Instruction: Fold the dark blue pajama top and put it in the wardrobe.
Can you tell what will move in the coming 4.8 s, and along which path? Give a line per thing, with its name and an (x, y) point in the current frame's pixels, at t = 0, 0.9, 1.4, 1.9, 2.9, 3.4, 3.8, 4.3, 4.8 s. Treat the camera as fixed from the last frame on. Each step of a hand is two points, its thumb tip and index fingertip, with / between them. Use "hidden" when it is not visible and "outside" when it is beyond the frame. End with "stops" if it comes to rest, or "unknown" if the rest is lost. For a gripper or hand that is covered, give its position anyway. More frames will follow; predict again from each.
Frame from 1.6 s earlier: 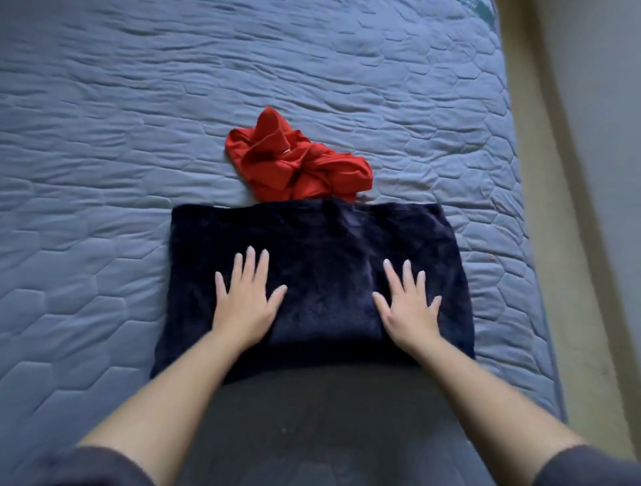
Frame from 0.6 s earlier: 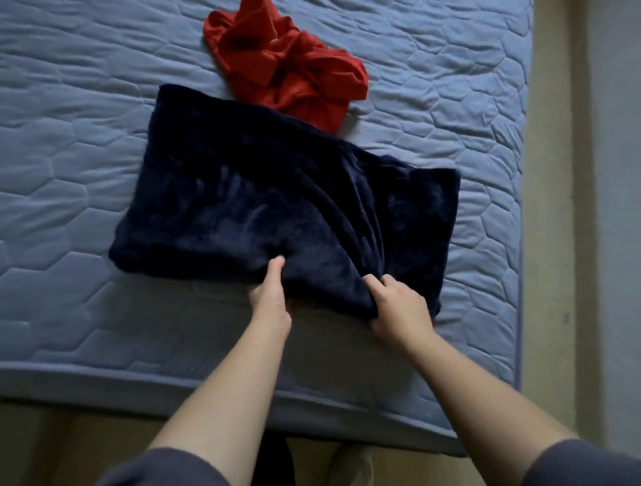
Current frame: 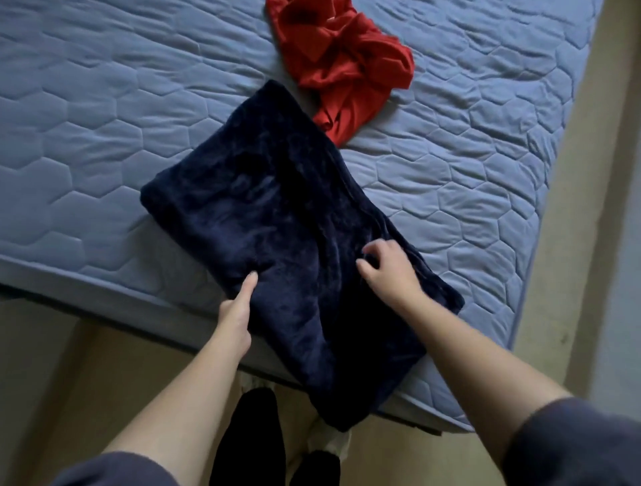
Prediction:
dark blue pajama top: (295, 253) (236, 362) hidden hidden hidden hidden hidden hidden hidden
left hand: (260, 273)/(259, 285) outside/(31, 293) unknown
right hand: (356, 261)/(363, 256) (392, 235)/(386, 211) unknown

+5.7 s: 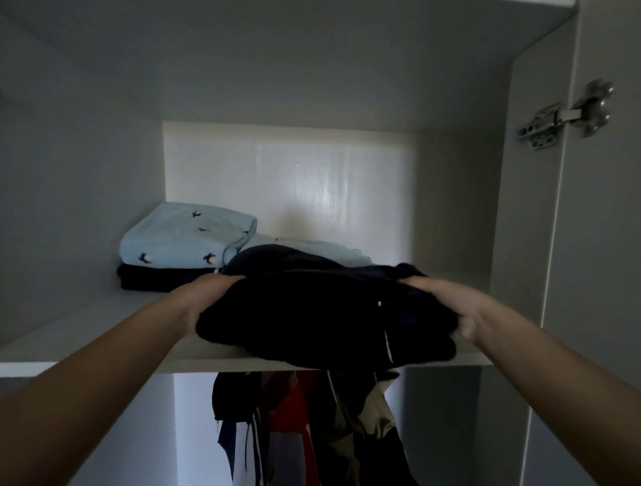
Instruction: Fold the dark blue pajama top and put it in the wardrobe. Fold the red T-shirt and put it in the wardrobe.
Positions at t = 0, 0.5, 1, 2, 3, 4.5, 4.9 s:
dark blue pajama top: (325, 309) (312, 206) (307, 242) (300, 226) hidden hidden hidden
left hand: (255, 281)/(259, 290) (263, 179)/(245, 188) (260, 216)/(249, 208) (293, 235)/(299, 239) unknown
right hand: (393, 284)/(389, 296) (356, 193)/(355, 191) (353, 229)/(361, 225) (338, 245)/(335, 236) unknown

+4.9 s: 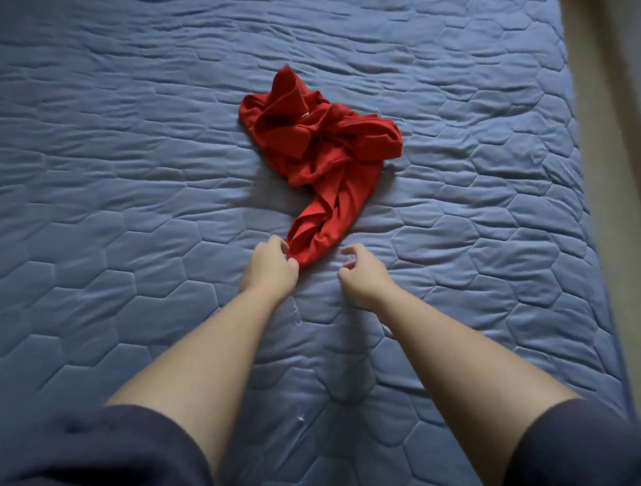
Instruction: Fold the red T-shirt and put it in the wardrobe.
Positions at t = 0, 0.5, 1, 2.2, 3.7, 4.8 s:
red polo T-shirt: (322, 155) (325, 182) (342, 262) (331, 360) hidden hidden
left hand: (287, 257)/(286, 248) (304, 310)/(308, 312) (303, 348)/(307, 350) (246, 425)/(235, 398) unknown
right hand: (343, 270)/(342, 252) (348, 286)/(349, 284) (384, 412)/(388, 403) (418, 395)/(455, 364) unknown

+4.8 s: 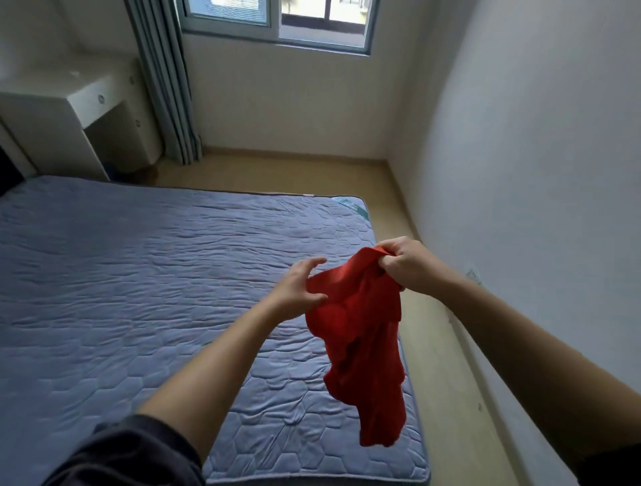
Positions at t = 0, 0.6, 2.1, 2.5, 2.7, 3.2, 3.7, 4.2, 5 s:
red polo T-shirt: (363, 336) (320, 325) (305, 337) (299, 327) (303, 323) (304, 371) (311, 323) (315, 385) (303, 379)
left hand: (323, 298)/(325, 265) (254, 277)/(266, 269) (242, 262)/(257, 267) (239, 247)/(260, 258) (239, 233)/(259, 234) (246, 321)/(249, 314) (253, 262)/(252, 264) (247, 355)/(251, 359) (275, 392)/(274, 387)
right hand: (385, 260)/(370, 270) (394, 278)/(389, 289) (376, 272)/(364, 273) (386, 245)/(375, 254) (387, 234)/(385, 250) (380, 290)/(384, 289) (378, 256)/(372, 255) (368, 332)/(364, 338) (338, 382)/(338, 377)

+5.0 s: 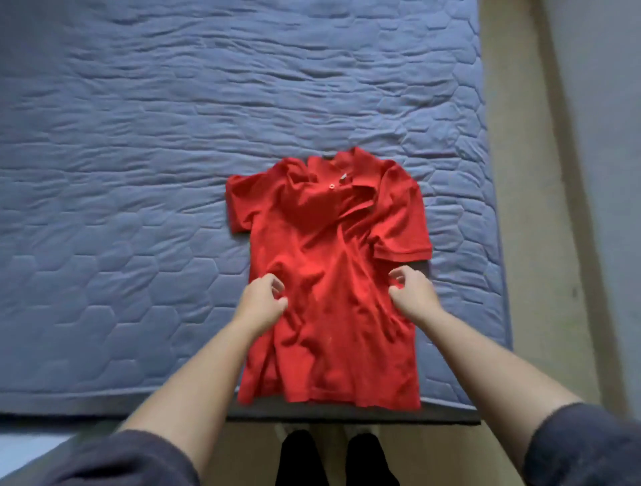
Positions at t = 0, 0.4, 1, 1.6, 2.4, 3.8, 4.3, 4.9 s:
left hand: (284, 300)/(282, 291) (260, 363)/(249, 349) (251, 378)/(233, 352) (277, 372)/(285, 332) (273, 370)/(284, 342) (281, 338)/(281, 338) (280, 354)/(282, 356) (277, 364)/(279, 366)
right hand: (392, 290)/(391, 278) (396, 354)/(408, 337) (420, 377)/(432, 349) (351, 360)/(331, 337) (334, 414)/(325, 412) (330, 346)/(332, 344) (326, 428)/(330, 429) (347, 433)/(336, 437)

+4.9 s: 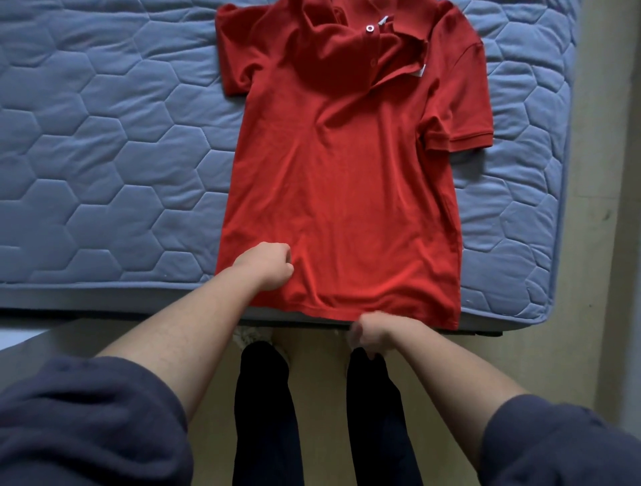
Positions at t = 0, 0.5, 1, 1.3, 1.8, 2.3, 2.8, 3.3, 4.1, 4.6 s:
red polo T-shirt: (346, 155) (346, 155) (346, 155) (346, 155) (321, 136) (337, 132) (319, 114) (327, 122) (333, 146) (331, 145)
left hand: (286, 260)/(289, 263) (283, 256)/(286, 260) (260, 213)/(267, 217) (235, 123)/(239, 119) (174, 46)/(175, 58) (192, 27)/(188, 30) (158, 29)/(165, 29) (180, 51)/(186, 77) (381, 118)/(373, 95) (417, 87)/(402, 69)
right hand: (366, 337)/(350, 340) (358, 339)/(338, 336) (344, 257)/(321, 266) (309, 134)/(296, 129) (301, 70)/(297, 37) (345, 8)/(351, 27) outside outside (454, 126)/(490, 97) (470, 125)/(483, 135)

